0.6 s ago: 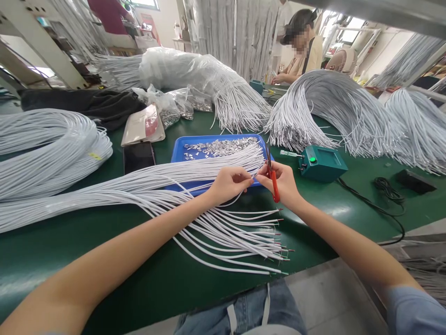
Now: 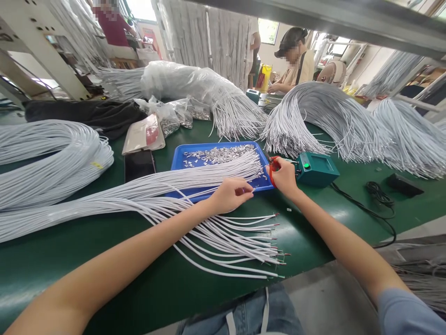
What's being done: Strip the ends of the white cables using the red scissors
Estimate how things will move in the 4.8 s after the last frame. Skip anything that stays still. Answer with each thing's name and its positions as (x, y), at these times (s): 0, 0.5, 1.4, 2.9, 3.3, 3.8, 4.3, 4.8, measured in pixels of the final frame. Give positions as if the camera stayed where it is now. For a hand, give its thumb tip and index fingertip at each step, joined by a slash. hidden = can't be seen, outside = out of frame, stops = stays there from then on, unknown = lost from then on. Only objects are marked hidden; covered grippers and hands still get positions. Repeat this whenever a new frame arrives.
red scissors: (272, 167) (278, 167) (280, 168) (271, 178) (273, 175) (273, 175) (272, 176) (265, 176)
white cable: (243, 191) (254, 215) stops
white cable: hidden hidden (229, 175) (238, 206) (238, 208) (238, 208) (238, 210) (234, 204)
left hand: (253, 194)/(252, 195) (251, 198)/(245, 202) (243, 183)/(240, 187) (259, 189)/(253, 187) (257, 186)/(252, 187) (258, 188)/(254, 187) (258, 189)/(254, 191) (249, 176)/(250, 176)
right hand: (267, 167)/(269, 167) (270, 163)/(274, 166) (272, 162)/(275, 166) (254, 178)/(261, 178) (258, 176)/(263, 178) (256, 178)/(262, 178) stops

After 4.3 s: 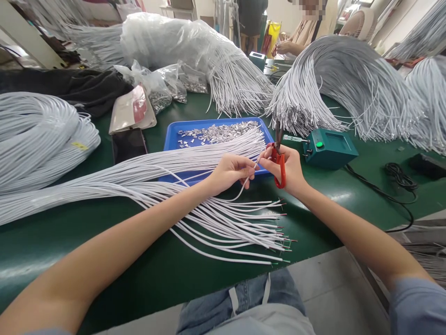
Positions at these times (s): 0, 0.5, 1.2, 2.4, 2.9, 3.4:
red scissors: (278, 157) (270, 157) (265, 164) (267, 164) (277, 163) (275, 169)
left hand: (261, 173)/(257, 174) (251, 157)/(252, 157) (256, 160)/(255, 163) (251, 156)/(248, 163) (263, 172)/(256, 174) (263, 173)/(253, 174)
right hand: (259, 161)/(267, 161) (260, 161)/(265, 159) (257, 170)/(264, 169) (260, 166)/(271, 169) (257, 165)/(267, 164) (253, 167)/(266, 167)

